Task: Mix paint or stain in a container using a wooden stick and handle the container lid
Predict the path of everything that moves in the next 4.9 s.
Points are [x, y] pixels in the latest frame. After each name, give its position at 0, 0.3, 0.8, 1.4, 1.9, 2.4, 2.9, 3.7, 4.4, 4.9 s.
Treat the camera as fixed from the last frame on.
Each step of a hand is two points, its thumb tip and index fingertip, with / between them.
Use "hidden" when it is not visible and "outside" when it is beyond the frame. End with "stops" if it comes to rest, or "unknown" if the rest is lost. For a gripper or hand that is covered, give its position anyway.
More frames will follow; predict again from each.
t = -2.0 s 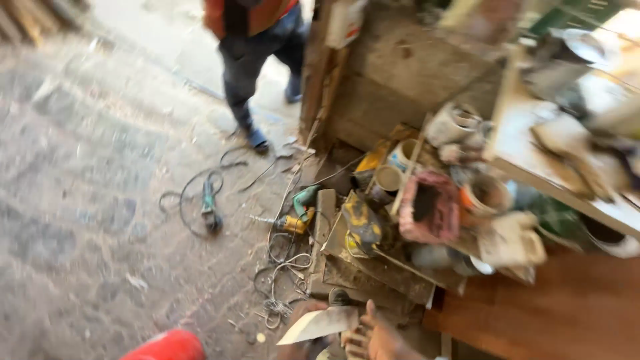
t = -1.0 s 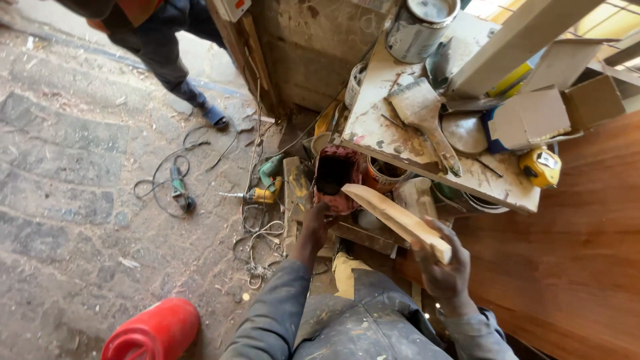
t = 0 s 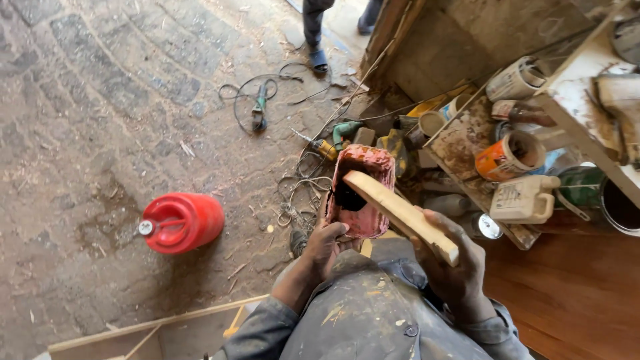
pink paint-crusted plastic container: [360, 192] [349, 189] [369, 185] [380, 192] stops
pointed wooden stick: [402, 214] [394, 227] [426, 216] [438, 208] [458, 232] [445, 229] [463, 239] [441, 231] [441, 229] [459, 243]
left hand: [347, 228]/[335, 193] [336, 231]/[318, 196] [355, 227]/[334, 190] [363, 234]/[344, 193] [362, 236]/[343, 194] stops
right hand: [418, 241]/[430, 214] [414, 249]/[421, 222] [442, 238]/[451, 208] [454, 241]/[467, 214] [468, 256]/[480, 228] [464, 262]/[474, 234] [472, 263]/[482, 238] [457, 262]/[470, 233] [456, 263]/[466, 233] [466, 268]/[476, 240]

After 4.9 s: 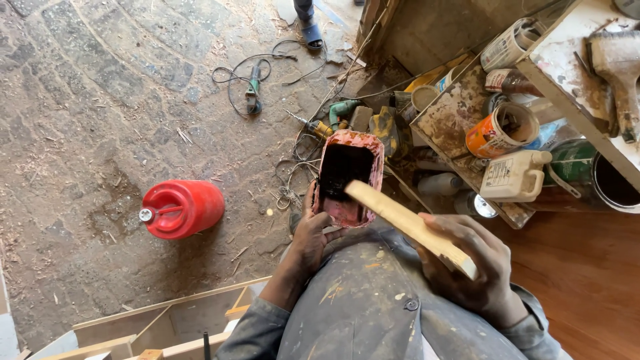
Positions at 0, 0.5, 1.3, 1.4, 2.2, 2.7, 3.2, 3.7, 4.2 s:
pink paint-crusted plastic container: [349, 178] [351, 179] [352, 174] [354, 174] [288, 182] [188, 194] [132, 131] [50, 17] outside
pointed wooden stick: [411, 226] [395, 212] [412, 210] [413, 220] [318, 214] [180, 219] [90, 122] outside outside
left hand: [331, 222]/[315, 182] [332, 223]/[320, 182] [331, 217]/[318, 177] [332, 215]/[317, 176] [281, 224]/[261, 195] [181, 235]/[172, 208] [124, 172]/[121, 152] [44, 66]/[36, 42] outside
right hand: [418, 251]/[426, 223] [411, 244]/[419, 214] [419, 237]/[428, 209] [421, 244]/[428, 215] [343, 234]/[336, 202] [202, 227]/[194, 198] [104, 129]/[99, 101] outside outside

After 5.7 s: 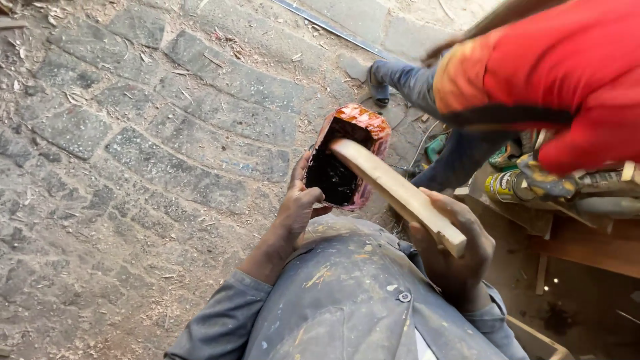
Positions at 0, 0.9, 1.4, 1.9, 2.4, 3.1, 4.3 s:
pink paint-crusted plastic container: [346, 157] [352, 160] [387, 170] [425, 178] [454, 181] [435, 169] [419, 168]
pointed wooden stick: [399, 193] [431, 215] [465, 222] [533, 249] [554, 251] [508, 218] [520, 212]
left hand: [321, 198]/[311, 154] [326, 199]/[313, 152] [359, 207]/[345, 158] [398, 214]/[384, 164] [427, 216]/[411, 167] [401, 192]/[392, 149] [380, 187]/[387, 143]
right hand: [418, 226]/[438, 202] [441, 237]/[458, 215] [482, 253]/[509, 233] [542, 274]/[552, 253] [569, 278]/[581, 255] [518, 244]/[541, 225] [518, 250]/[553, 240]

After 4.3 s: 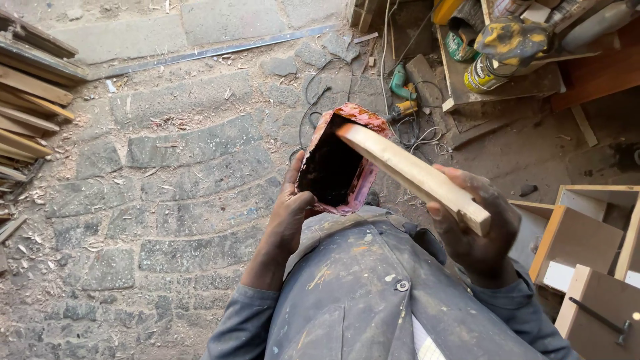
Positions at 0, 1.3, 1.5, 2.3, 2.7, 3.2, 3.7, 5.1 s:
pink paint-crusted plastic container: [341, 160] [356, 150] [352, 152] [351, 156] [353, 158] [356, 160] [347, 165] [349, 143]
pointed wooden stick: [414, 174] [423, 161] [434, 182] [438, 180] [429, 172] [417, 176] [431, 199] [487, 170]
left hand: [313, 203]/[302, 155] [330, 200]/[314, 150] [328, 202]/[312, 152] [331, 206]/[315, 158] [332, 208]/[316, 159] [332, 210]/[319, 161] [325, 213]/[310, 165] [341, 192]/[307, 149]
right hand: [432, 211]/[455, 184] [447, 197]/[466, 169] [459, 206]/[479, 179] [457, 200]/[483, 176] [447, 193]/[466, 170] [445, 200]/[459, 173] [456, 214]/[482, 189] [532, 206]/[582, 184]

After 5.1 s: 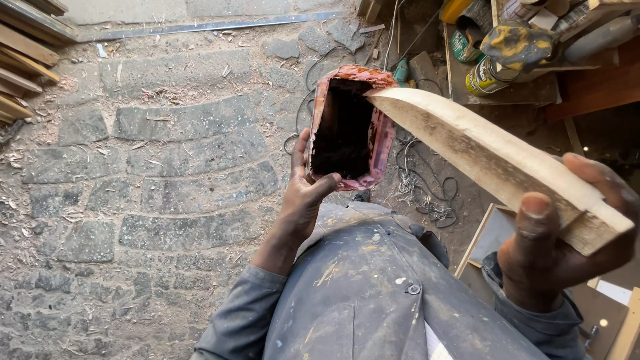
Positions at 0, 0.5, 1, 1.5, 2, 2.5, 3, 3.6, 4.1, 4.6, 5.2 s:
pink paint-crusted plastic container: [351, 128] [353, 126] [353, 126] [353, 126] [350, 127] [356, 130] [360, 133] [364, 137] stops
pointed wooden stick: [495, 160] [443, 177] [436, 158] [433, 169] [427, 179] [414, 162] [435, 183] [435, 185] [413, 167] [410, 182] [440, 190]
left hand: [339, 177]/[306, 131] [345, 175]/[309, 131] [349, 175]/[309, 132] [346, 173]/[310, 135] [344, 171]/[311, 138] [346, 172]/[316, 140] [347, 174]/[319, 141] [350, 177]/[322, 142] [352, 178]/[325, 144] [357, 181]/[326, 148] [351, 179]/[325, 144]
right hand: [538, 198]/[589, 180] [456, 200]/[487, 173] [441, 185]/[468, 159] [440, 190]/[468, 169] [446, 202]/[473, 175] [436, 193]/[462, 166] [451, 201]/[483, 177] [451, 206]/[488, 183] [441, 203]/[470, 179] [434, 205]/[456, 175] [475, 208]/[503, 183]

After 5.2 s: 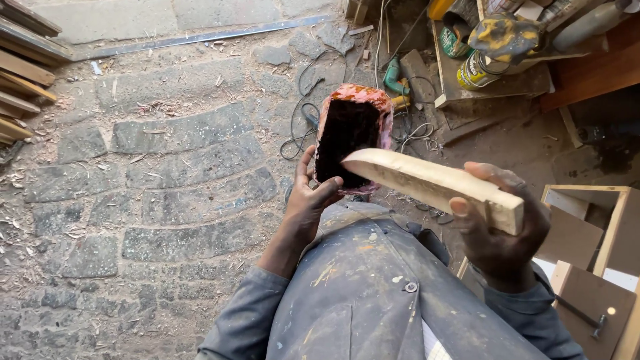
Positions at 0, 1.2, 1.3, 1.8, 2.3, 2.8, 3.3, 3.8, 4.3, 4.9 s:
pink paint-crusted plastic container: [354, 139] [349, 125] [347, 123] [333, 132] [327, 135] [365, 125] [444, 92] [526, 16] outside outside
pointed wooden stick: [433, 185] [515, 184] [480, 175] [459, 188] [454, 203] [454, 226] [411, 178] [411, 178] hidden hidden
left hand: [339, 179]/[313, 146] [328, 161]/[307, 129] [326, 160]/[306, 127] [310, 170]/[294, 129] [311, 172]/[291, 140] [347, 160]/[326, 138] [425, 122]/[407, 102] [511, 32]/[486, 27] outside outside
right hand: [457, 201]/[483, 174] [592, 197]/[593, 174] [560, 177]/[558, 170] [531, 180]/[518, 187] [504, 216]/[489, 223] [484, 267]/[476, 272] [479, 225]/[478, 225] [517, 202]/[512, 205] [579, 167]/[571, 173] outside

